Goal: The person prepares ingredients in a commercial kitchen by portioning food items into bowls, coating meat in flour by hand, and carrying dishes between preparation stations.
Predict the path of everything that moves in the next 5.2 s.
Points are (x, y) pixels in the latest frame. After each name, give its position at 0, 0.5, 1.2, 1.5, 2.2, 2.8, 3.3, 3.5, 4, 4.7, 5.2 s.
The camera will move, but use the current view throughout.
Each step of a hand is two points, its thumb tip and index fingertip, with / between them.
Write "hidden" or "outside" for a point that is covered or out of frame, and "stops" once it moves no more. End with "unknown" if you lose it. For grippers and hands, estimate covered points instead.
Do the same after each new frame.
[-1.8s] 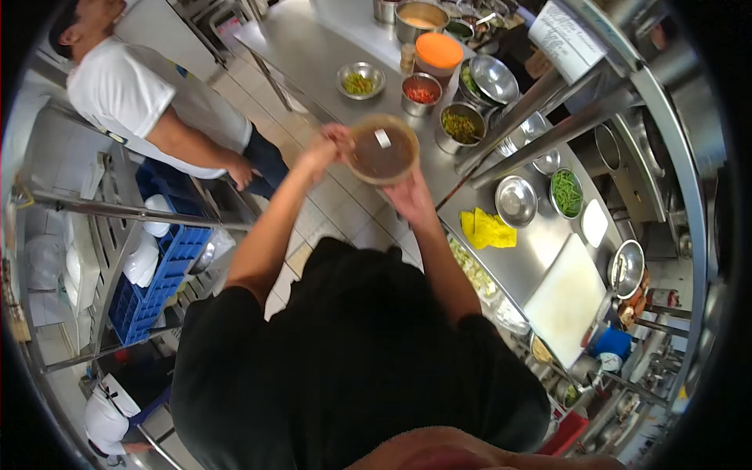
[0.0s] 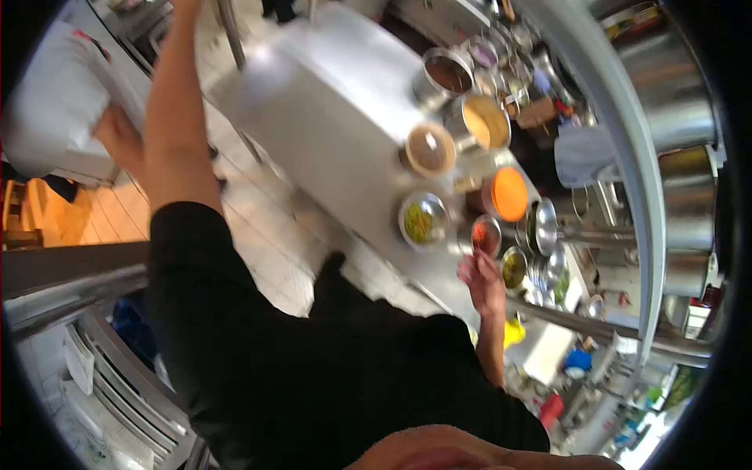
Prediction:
white square bowl: hidden hidden hidden (398, 219) hidden hidden (213, 222) (171, 183) (123, 94) (153, 10) (108, 36)
long cream towel: hidden hidden hidden hidden hidden hidden hidden (201, 43) outside outside outside

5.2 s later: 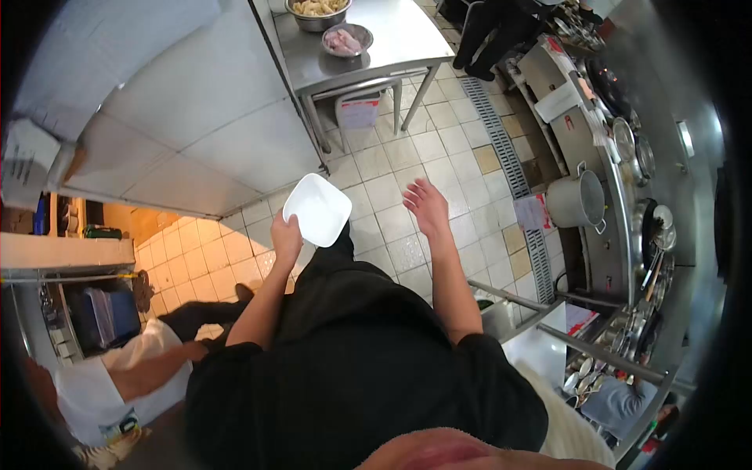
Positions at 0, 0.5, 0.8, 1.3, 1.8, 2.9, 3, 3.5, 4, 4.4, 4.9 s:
white square bowl: (317, 210) (320, 98) (316, 72) (300, 68) (297, 60) (305, 59) stops
small steel bowl of raw meat: (347, 41) (347, 41) (350, 41) (372, 46) stops
perforated steel colander: (318, 6) (318, 6) (318, 6) (318, 6) (304, 10) (297, 11) (293, 22) (284, 22) (293, 19) (300, 3) (300, 3)
pile of golden fried strips: (318, 6) (318, 6) (318, 6) (318, 6) (318, 6) (296, 15) (291, 27) (301, 44) (307, 59) stops
left hand: (295, 216)/(293, 210) (300, 109)/(300, 108) (299, 90)/(300, 95) (290, 85)/(289, 92) (291, 83)/(281, 86) (282, 79)/(283, 87) (275, 77)/(277, 87) (272, 59)/(277, 63) (291, 58)/(278, 63) (294, 57)/(281, 64) (311, 62)/(281, 63)
right hand: (424, 182)/(415, 181) (355, 52)/(355, 63) (364, 42)/(363, 43) (393, 16)/(401, 9) outside (327, 5)/(323, 5) (325, 11)/(320, 10) (317, 12)/(312, 8) (327, 15)/(326, 14) (319, 27)/(320, 29) (317, 41)/(312, 40)

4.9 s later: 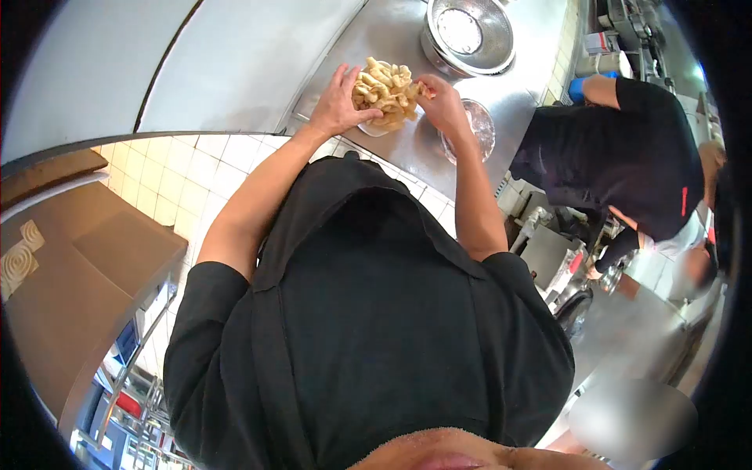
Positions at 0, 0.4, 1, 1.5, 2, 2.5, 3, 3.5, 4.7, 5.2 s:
white square bowl: (382, 102) (382, 102) (382, 102) (373, 102) (376, 102) (392, 106) (450, 93) (431, 84) hidden hidden
perforated steel colander: (470, 33) (470, 33) (470, 33) (470, 33) (470, 33) (376, 61) (367, 91) (352, 101) hidden hidden
large steel draining bowl: (465, 46) (465, 46) (465, 46) (465, 46) (465, 46) (371, 70) (365, 99) (347, 110) hidden hidden
pile of golden fried strips: (385, 94) (380, 89) (381, 91) (377, 96) (382, 97) (396, 103) (449, 89) (431, 77) hidden hidden
left hand: (381, 115)/(355, 68) (372, 115)/(355, 71) (367, 117)/(353, 74) (342, 102)/(346, 96) (340, 92)/(350, 90) (341, 71)/(329, 64) (333, 100)/(325, 96) (317, 120)/(305, 104) (201, 359)/(204, 354) (253, 413)/(255, 410)
right hand: (420, 94)/(419, 81) (389, 110)/(392, 85) (382, 107)/(385, 99) (410, 125)/(417, 114) (414, 121)/(405, 108) (412, 126)/(408, 118) (454, 106)/(451, 103) (433, 97)/(433, 94) (175, 264)/(175, 264) (183, 357)/(183, 354)

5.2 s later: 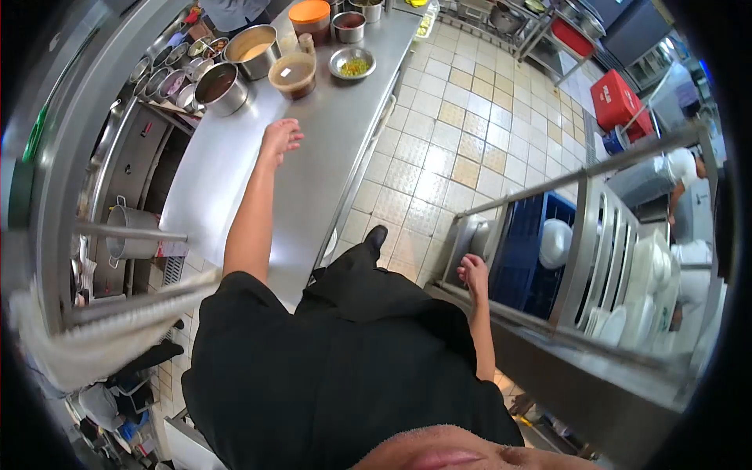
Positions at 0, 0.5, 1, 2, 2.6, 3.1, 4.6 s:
plastic tub of red-brown sauce: (294, 78) (293, 77) (295, 70) (288, 71) (291, 54) (297, 34) (294, 25)
translucent round lid with white sticker: (291, 70) (291, 71) (294, 64) (288, 64) (291, 48) (296, 28) (293, 21)
sauce container with orange lid: (310, 20) (310, 20) (310, 20) (310, 18) (330, 18) (331, 15) (279, 53)
left hand: (296, 124)/(297, 124) (274, 80)/(270, 84) (280, 78)/(276, 83) (281, 86)/(280, 91) (280, 67)/(280, 71) (290, 38)/(288, 43) (295, 31)/(290, 34)
right hand: (465, 258)/(465, 255) (480, 189)/(477, 193) (405, 26)/(402, 30) (321, 18)/(321, 13) (344, 18)/(346, 12) (345, 16)/(346, 10) (327, 10)/(325, 9)

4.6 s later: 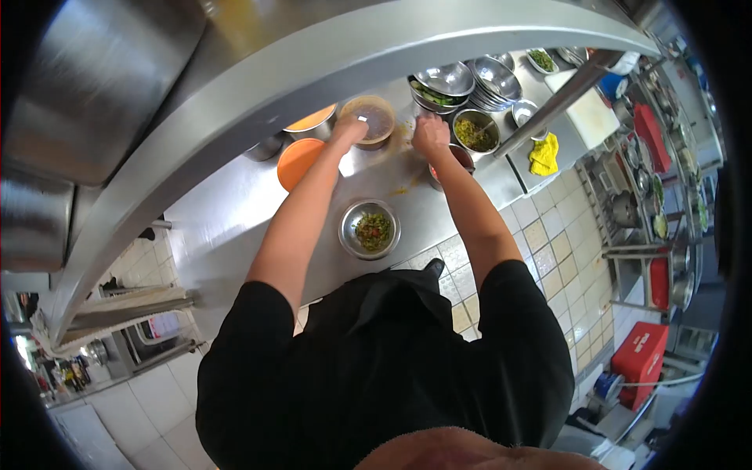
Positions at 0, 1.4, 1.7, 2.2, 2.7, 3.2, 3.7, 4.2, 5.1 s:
plastic tub of red-brown sauce: (368, 123) (398, 147) (398, 146) (400, 145) (393, 144) (389, 144) (388, 141) stops
translucent round lid with white sticker: (367, 120) (401, 141) (401, 140) (402, 138) (395, 137) (391, 138) (390, 135) (391, 133) (433, 213)
left hand: (363, 132)/(358, 129) (370, 128)/(364, 135) (381, 127)/(369, 133) (370, 141)/(361, 141) (367, 150)/(353, 149) (369, 153)/(363, 150) (372, 154)/(365, 152) (372, 153)/(363, 147) (356, 145)/(360, 148)
right hand: (420, 129)/(422, 123) (388, 127)/(379, 118) (383, 133)/(373, 123) (396, 127)/(395, 118) (399, 125)/(405, 125) (411, 128)/(416, 124) (414, 129)/(417, 128) (412, 125)/(410, 121) (455, 235)/(456, 232)

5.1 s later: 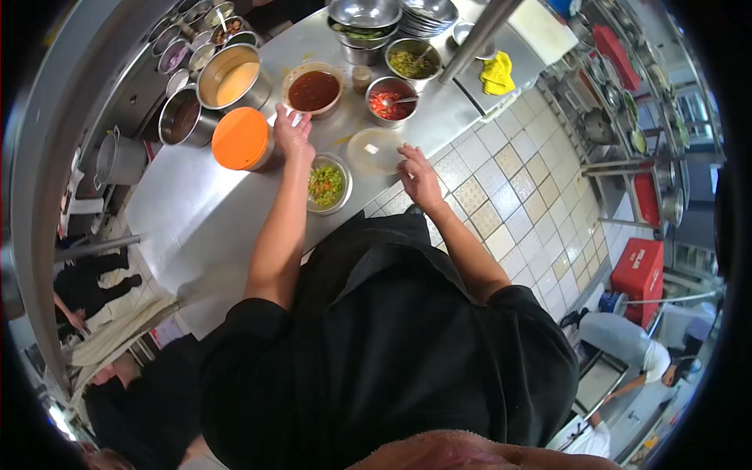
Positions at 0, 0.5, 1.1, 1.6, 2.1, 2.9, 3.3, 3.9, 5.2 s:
yellow cloth: (497, 74) (497, 74) (508, 63) (523, 65) stops
small empty steel bowl: (474, 39) (474, 39) (474, 39) (474, 39) (499, 35) outside (460, 41) stops
empty steel bowl: hidden hidden outside outside outside outside (424, 3) (424, 3) hidden
white dish for green beans: outside outside outside outside outside outside outside outside (438, 132)
left hand: (277, 106)/(285, 108) (283, 97)/(279, 104) (507, 72)/(507, 62) (487, 19)/(476, 15) (444, 0)/(438, 0) (463, 2)/outside (512, 38)/(502, 31) (522, 100)/(512, 96) (311, 198)/(300, 195)
right hand: (404, 170)/(403, 168) (475, 140)/(475, 129) (513, 77)/(512, 70) (488, 26)/(490, 28) (514, 31)/(514, 32) outside outside/(478, 1) outside (462, 112)/(441, 107)

